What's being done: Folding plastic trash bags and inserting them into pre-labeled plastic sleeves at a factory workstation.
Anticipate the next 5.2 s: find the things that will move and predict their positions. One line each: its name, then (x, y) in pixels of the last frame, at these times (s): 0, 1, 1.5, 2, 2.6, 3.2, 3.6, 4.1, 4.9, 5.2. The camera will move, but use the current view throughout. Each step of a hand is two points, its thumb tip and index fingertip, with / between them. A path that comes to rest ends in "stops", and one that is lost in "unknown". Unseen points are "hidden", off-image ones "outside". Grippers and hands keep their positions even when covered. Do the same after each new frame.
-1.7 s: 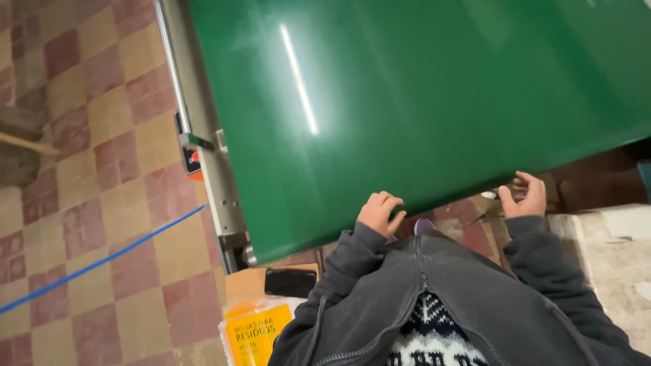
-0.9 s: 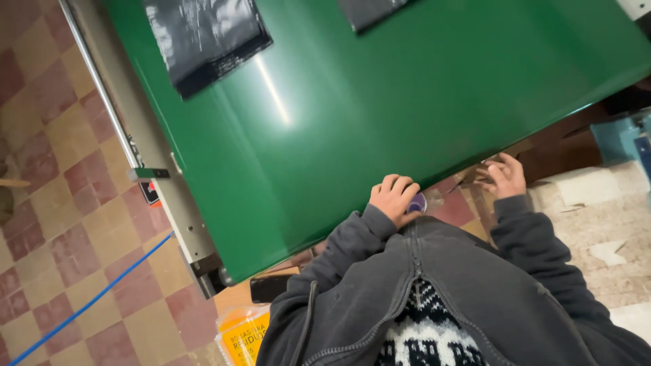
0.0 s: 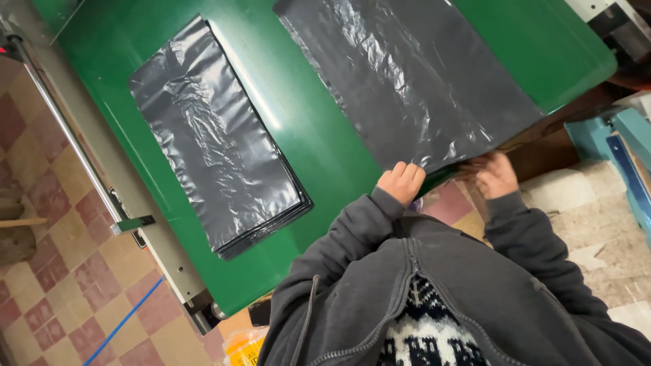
stack of black trash bags: (407, 76) (342, 66) (343, 78) (377, 104) (381, 110) (392, 133) (412, 119) (396, 128) stops
stack of black trash bags: (219, 137) (219, 137) (219, 137) (219, 137) (219, 137) (219, 137) (219, 137) (241, 155) (248, 151) (246, 156)
left hand: (416, 181)/(416, 178) (315, 107)/(312, 104) (319, 109)/(313, 115) (302, 117)/(292, 116) (385, 130)/(351, 102) (399, 186)/(399, 182) (377, 127)/(367, 125) (264, 209)/(230, 202) (272, 244)/(242, 238) (248, 257)/(222, 252)
right hand: (480, 174)/(480, 147) (393, 19)/outside (395, 27)/(394, 14) (472, 107)/(444, 103) (374, 107)/(376, 70) (400, 206)/(391, 182) (445, 125)/(441, 119) (337, 186)/(338, 169) (271, 188)/(286, 168) (277, 202)/(263, 178)

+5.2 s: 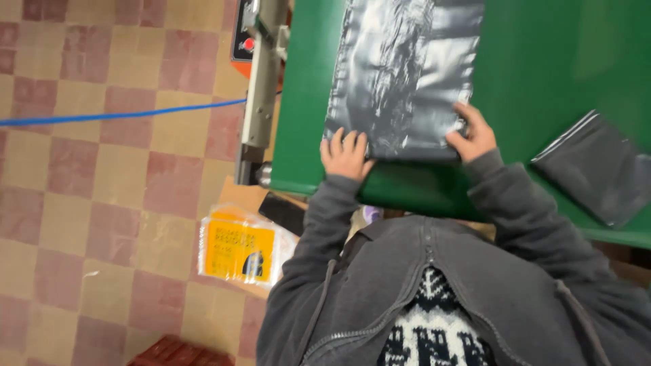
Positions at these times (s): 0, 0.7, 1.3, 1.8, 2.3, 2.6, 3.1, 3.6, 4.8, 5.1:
stack of black trash bags: (405, 71) (431, 79) (428, 87) (424, 119) (428, 125) (432, 121) (450, 149) (475, 142) (436, 151) (441, 158)
left hand: (372, 159)/(361, 134) (392, 68)/(386, 66) (378, 71)/(369, 77) (357, 78)/(358, 78) (425, 116)/(421, 82) (399, 169)/(394, 123) (442, 126)/(433, 153) (460, 112)/(441, 92) (265, 252)/(263, 251) (232, 238)/(233, 235)
right hand: (451, 136)/(462, 104) (522, 29)/(531, 14) (476, 3)/outside (485, 134)/(481, 120) (419, 119)/(436, 81) (466, 137)/(489, 100) (459, 194)/(450, 181) (517, 174)/(521, 166) (432, 155)/(451, 128) (437, 159)/(455, 143)

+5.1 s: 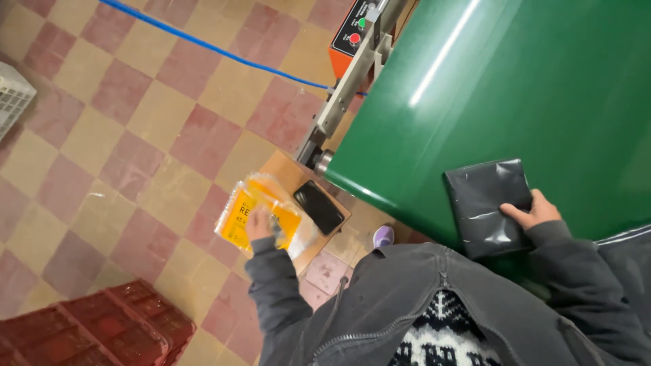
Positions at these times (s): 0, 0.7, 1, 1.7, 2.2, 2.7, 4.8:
stack of black trash bags: (492, 207) (532, 234) (511, 219) (459, 193) (458, 185) (459, 203) hidden
yellow printed plastic sleeve: (262, 211) (462, 124) (453, 122) (458, 124) (473, 123) (468, 185) (460, 135)
left hand: (271, 207)/(272, 204) (482, 175)/(479, 165) (488, 161)/(483, 156) (430, 165)/(421, 154) (430, 148)/(425, 139) (411, 208)/(410, 200) (437, 181)/(437, 180)
right hand: (502, 205)/(523, 196) (560, 238)/(559, 226) (535, 223)/(538, 215) (502, 166)/(499, 166) (501, 166)/(502, 166) (488, 243)/(488, 245) (639, 270)/outside

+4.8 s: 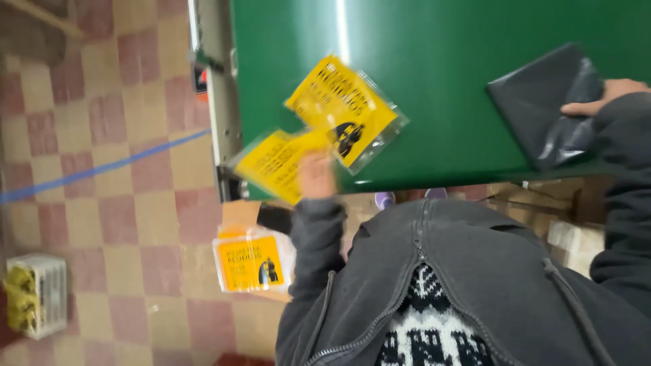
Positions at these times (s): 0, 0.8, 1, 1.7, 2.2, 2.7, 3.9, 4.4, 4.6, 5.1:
stack of black trash bags: (547, 105) (543, 163) (548, 162) (486, 141) (480, 137) (440, 38) hidden hidden hidden hidden
yellow printed plastic sleeve: (343, 112) (343, 112) (343, 112) (343, 112) (343, 112) (343, 112) (337, 79) (561, 314) (579, 316) (563, 278)
yellow printed plastic sleeve: (280, 163) (484, 59) (486, 57) (490, 46) (482, 110) (440, 23) (358, 110) (628, 350) (634, 342) (599, 293)
left hand: (330, 163)/(329, 163) (498, 110)/(492, 102) (500, 99)/(496, 95) (445, 104)/(432, 99) (436, 164)/(437, 158) (372, 59)/(365, 51) (368, 122)/(354, 79) (584, 275)/(629, 259) (634, 317)/outside (640, 255)/(626, 255)
right hand: (568, 113)/(589, 102) (567, 179)/(564, 162) (566, 177)/(566, 160) (533, 103)/(533, 103) (523, 165)/(523, 168) outside (392, 98)/(394, 85) (646, 299)/outside outside (636, 330)/(632, 319)

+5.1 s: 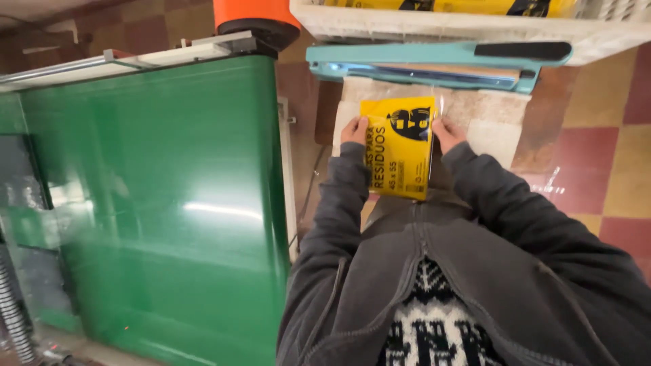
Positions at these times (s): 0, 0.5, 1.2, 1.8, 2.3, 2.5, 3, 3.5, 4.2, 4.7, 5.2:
yellow printed plastic sleeve: (403, 150) (446, 140) (451, 129) (468, 133) (448, 130) (446, 127) (442, 116) (439, 106) (440, 114) (444, 115) (433, 113)
yellow printed plastic sleeve: (400, 145) (383, 128) (374, 119) (391, 121) (372, 118) (373, 117) (371, 112) (364, 105) stops
teal heat sealer arm: (437, 53) (437, 53) (437, 53) (437, 53) (437, 53) (437, 53) (437, 53) (437, 53) (425, 49) (410, 54) (408, 57)
left hand: (365, 117)/(369, 121) (351, 86)/(347, 88) (345, 71)/(342, 69) (370, 77)/(371, 71) (343, 70)/(337, 69) (343, 71)/(338, 68) (338, 68)/(327, 60) (400, 111)/(390, 71) (451, 134)/(456, 89) (448, 114)/(449, 91) (397, 96)/(372, 68)
right hand: (433, 123)/(427, 120) (483, 115)/(484, 115) (498, 87)/(509, 79) (526, 93)/(541, 90) (503, 89)/(512, 78) (502, 87)/(511, 78) (489, 82)/(509, 66) (399, 123)/(408, 84) (452, 44)/(459, 34) (452, 54)/(458, 38) (451, 55)/(462, 40)

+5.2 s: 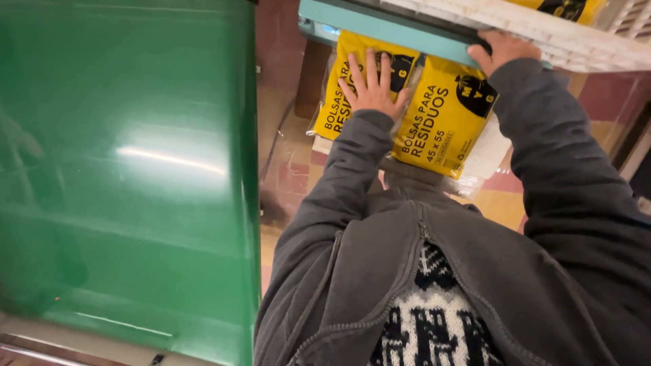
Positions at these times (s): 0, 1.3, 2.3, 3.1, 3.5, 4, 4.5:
yellow printed plastic sleeve: (444, 117) (444, 117) (449, 118) (390, 131) (398, 153) outside hidden
yellow printed plastic sleeve: (364, 89) (367, 90) (371, 95) (382, 126) (394, 139) outside hidden
teal heat sealer arm: (419, 39) (427, 41) (462, 46) stops
left hand: (407, 89)/(384, 52) (397, 102)/(369, 66) (370, 89)/(338, 62) (365, 113)/(354, 99) (390, 154)/(379, 123) (280, 192)/(235, 188) (234, 226)/(227, 221)
right hand: (470, 49)/(483, 32) (474, 49)/(485, 38) (480, 112)/(508, 103) (406, 126)/(416, 110) (410, 154)/(409, 95) outside (343, 54)/(309, 13)

